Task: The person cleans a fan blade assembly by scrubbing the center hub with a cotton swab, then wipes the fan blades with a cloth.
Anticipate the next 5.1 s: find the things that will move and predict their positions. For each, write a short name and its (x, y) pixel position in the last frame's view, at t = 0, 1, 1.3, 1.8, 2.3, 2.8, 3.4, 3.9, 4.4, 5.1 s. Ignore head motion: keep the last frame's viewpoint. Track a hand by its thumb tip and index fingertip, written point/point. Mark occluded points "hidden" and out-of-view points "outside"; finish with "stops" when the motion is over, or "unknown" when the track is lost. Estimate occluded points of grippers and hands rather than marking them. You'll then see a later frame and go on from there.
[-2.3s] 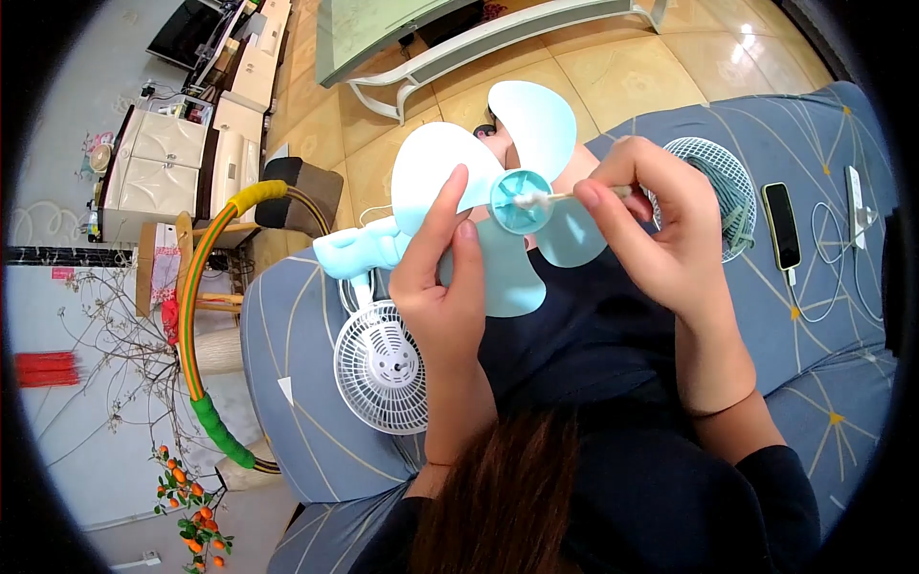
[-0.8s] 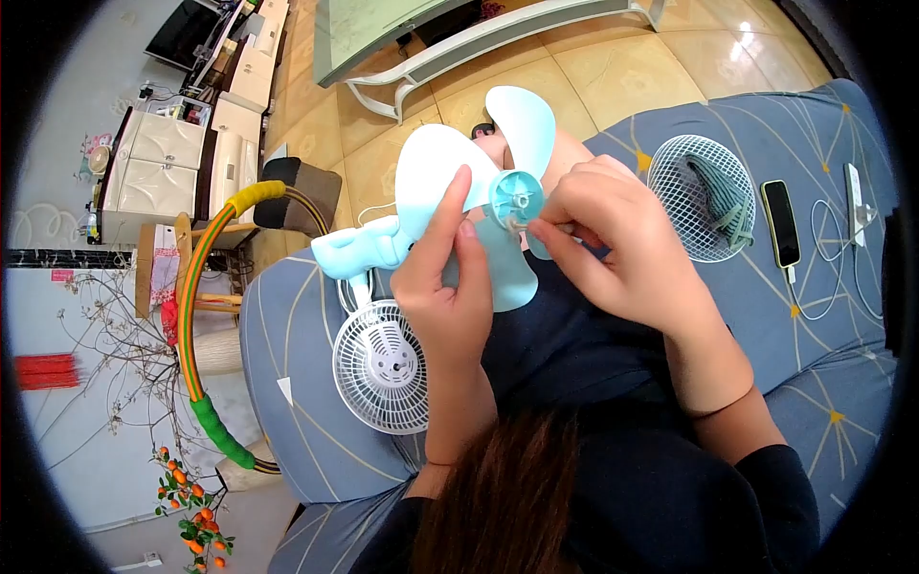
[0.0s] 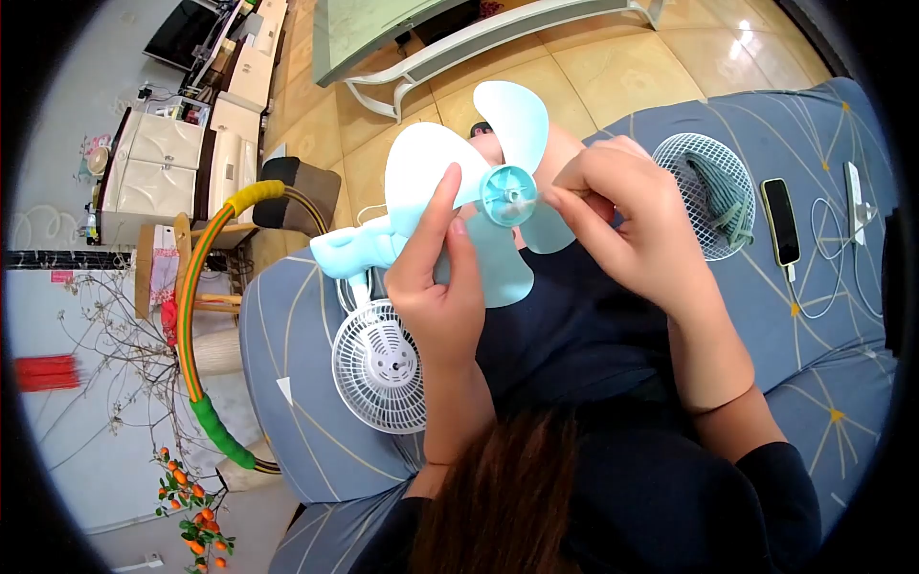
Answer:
light blue four-blade fan propeller: (507, 195) (523, 192) (539, 189) (557, 183) (579, 174) (556, 178) (536, 202) (547, 196) (551, 194) (551, 180)
cotton swab: (531, 197) (724, 147) (726, 151) (754, 165) hidden hidden (757, 166) hidden hidden hidden
green striped cloth: (724, 197) (724, 197) (724, 197) (724, 197) (724, 197) (724, 197) (724, 197) (724, 197) (724, 197) (703, 167)
left hand: (454, 224)/(448, 172) (478, 203)/(476, 160) (499, 195)/(499, 159) (520, 187)/(524, 152) (544, 180)/(545, 154) (520, 191)/(522, 163) (499, 207)/(502, 175) (515, 194)/(516, 165) (518, 194)/(519, 164) (516, 201)/(505, 157)
right hand: (557, 198)/(572, 200) (735, 139)/(732, 160) (737, 144)/(734, 151) (761, 177)/(763, 175) (752, 185)/(755, 182) (752, 181)/(751, 180) (762, 172)/(765, 178) (774, 133)/(741, 121) (725, 161)/(733, 140) (684, 147)/(683, 130)

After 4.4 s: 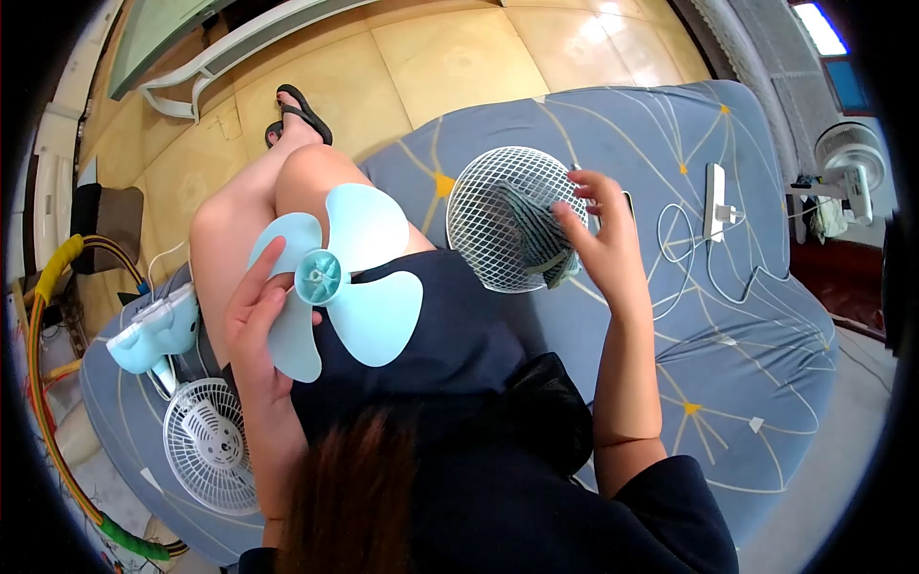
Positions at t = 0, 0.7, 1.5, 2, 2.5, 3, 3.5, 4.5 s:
light blue four-blade fan propeller: (319, 277) (305, 293) (172, 452) (163, 449) (170, 375) (302, 230) (306, 399) (264, 389)
green striped cloth: (538, 234) (516, 259) (303, 389) (316, 382) (369, 355) (453, 310) (421, 335) (362, 363)
left hand: (277, 291)/(278, 240) (269, 322)/(246, 267) (176, 459)/(125, 435) (176, 454)/(118, 435) (196, 411)/(111, 361) (166, 441)/(155, 299) (172, 443)/(231, 299) (237, 396)/(216, 338)
right hand: (556, 208)/(573, 177) (489, 254)/(494, 220) (321, 414)/(245, 403) (305, 397)/(249, 377) (335, 348)/(308, 291) (415, 278)/(407, 208) (393, 347)/(358, 308) (350, 372)/(300, 356)

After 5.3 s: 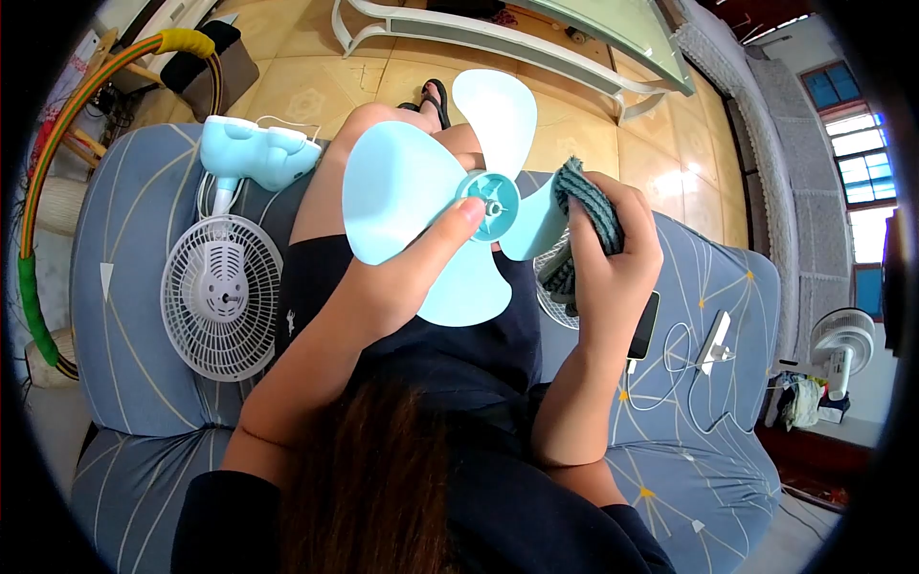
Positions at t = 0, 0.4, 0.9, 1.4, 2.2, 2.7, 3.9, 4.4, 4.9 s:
light blue four-blade fan propeller: (487, 205) (490, 214) (485, 212) (516, 318) (234, 481) (261, 369) (267, 339) (217, 341) (167, 376)
green striped cloth: (589, 218) (586, 218) (581, 224) (742, 371) hidden outside (677, 517) outside (563, 554)
left hand: (465, 199)/(478, 154) (479, 220)/(494, 163) (470, 214)/(478, 159) (493, 381)/(509, 142) unknown
right hand: (574, 211)/(586, 180) (576, 214)/(582, 178) (564, 224)/(580, 186) (737, 336)/(792, 295) unknown

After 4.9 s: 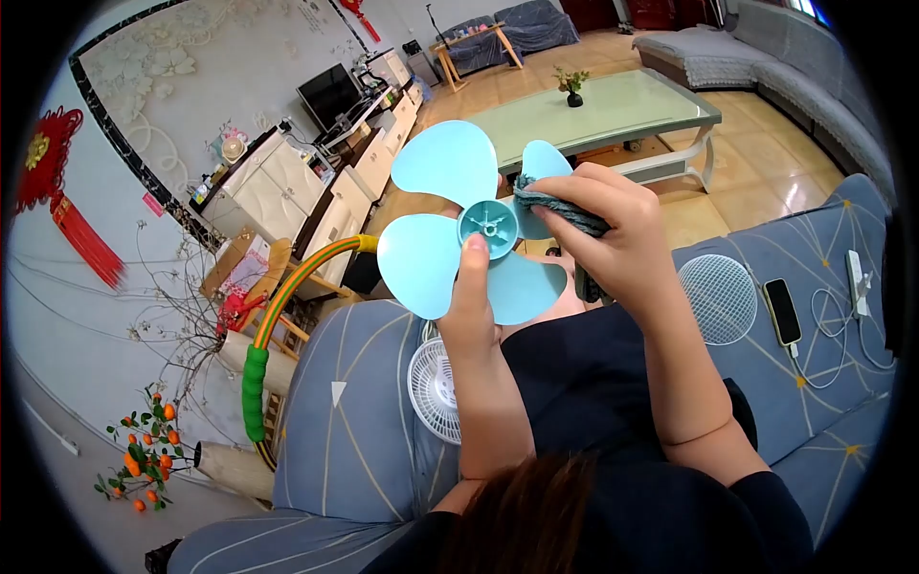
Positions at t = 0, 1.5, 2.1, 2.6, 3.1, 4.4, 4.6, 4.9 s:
light blue four-blade fan propeller: (488, 230) (501, 251) (499, 256) (509, 259) (515, 262) (491, 232) stops
green striped cloth: (566, 211) (638, 196) (641, 195) (623, 203) (626, 204) (569, 228) (576, 212) (567, 245)
left hand: (477, 230)/(456, 201) (491, 258)/(430, 202) (491, 263)/(453, 213) (503, 268)/(448, 212) (507, 271)/(477, 231) (480, 233)/(438, 193) (481, 231)/(447, 188) (486, 233)/(448, 183)
right hand: (546, 212)/(543, 185) (610, 176)/(604, 151) (613, 174)/(611, 157) (588, 187)/(586, 181) (589, 190)/(588, 186) (537, 228)/(539, 207) (551, 212)/(561, 184) (538, 248)/(550, 229)

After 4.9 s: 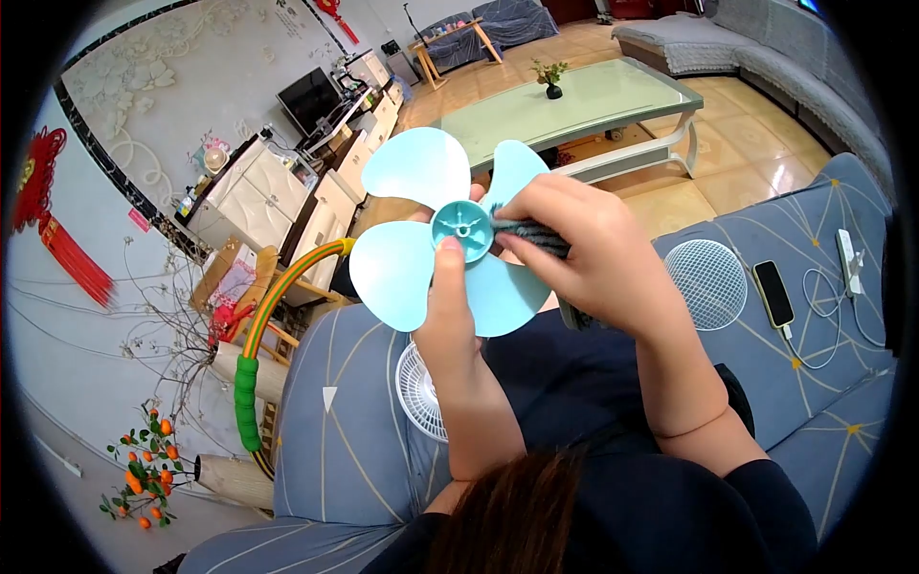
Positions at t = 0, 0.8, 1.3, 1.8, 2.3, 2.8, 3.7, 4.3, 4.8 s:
light blue four-blade fan propeller: (461, 230) (445, 228) (429, 229) (421, 229) (474, 229) (478, 228) (522, 244) (534, 252) (537, 253)
green striped cloth: (540, 238) (557, 200) (551, 207) (549, 203) (565, 191) (551, 222) (577, 194) (580, 194) (585, 191)
left hand: (455, 231)/(416, 183) (434, 226)/(409, 191) (412, 233)/(402, 198) (403, 232)/(410, 202) (462, 224)/(445, 194) (471, 231)/(446, 192) (518, 258)/(497, 215) (539, 267)/(523, 224) (539, 268)/(526, 227)
right hand: (510, 243)/(521, 223) (531, 201)/(541, 184) (528, 211)/(529, 192) (532, 203)/(536, 181) (537, 186)/(547, 167) (531, 227)/(538, 204) (549, 189)/(561, 174) (548, 187)/(565, 173) (552, 181)/(567, 167)

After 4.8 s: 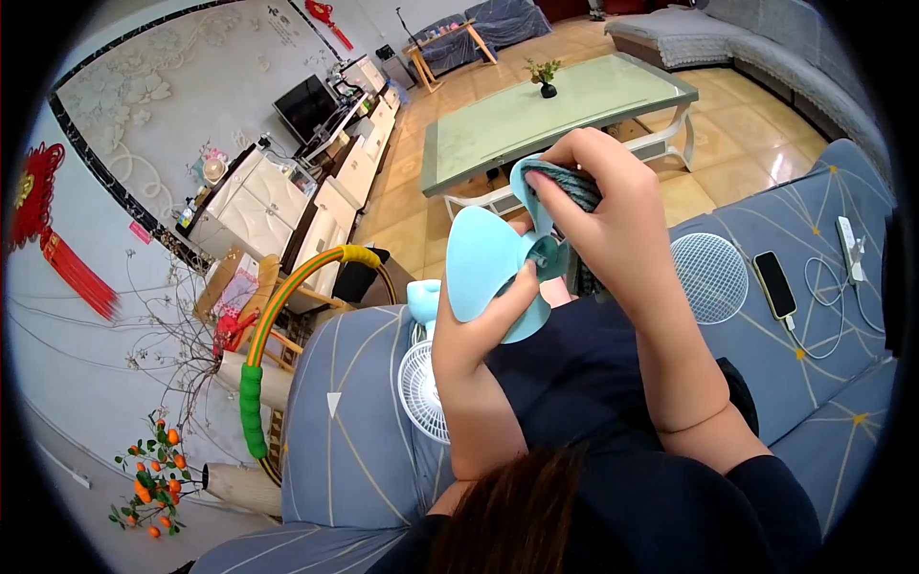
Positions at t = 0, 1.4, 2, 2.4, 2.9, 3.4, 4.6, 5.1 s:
light blue four-blade fan propeller: (528, 254) (522, 262) (500, 259) (499, 259) (514, 262) (505, 260) (493, 253) (488, 258)
green striped cloth: (573, 189) (576, 190) (550, 216) (552, 215) (578, 191) (558, 216) (528, 235) (516, 249)
left hand: (531, 269)/(517, 227) (531, 278)/(515, 232) (498, 271)/(478, 232) (496, 273)/(472, 233) (511, 279)/(490, 237) (499, 273)/(475, 233) (521, 261)/(499, 227) (524, 264)/(505, 232)
right hand: (539, 181)/(553, 166) (542, 180)/(557, 167) (523, 214)/(533, 199) (528, 212)/(538, 198) (546, 178)/(558, 167) (529, 212)/(542, 196) (511, 238)/(508, 213) (510, 253)/(510, 233)

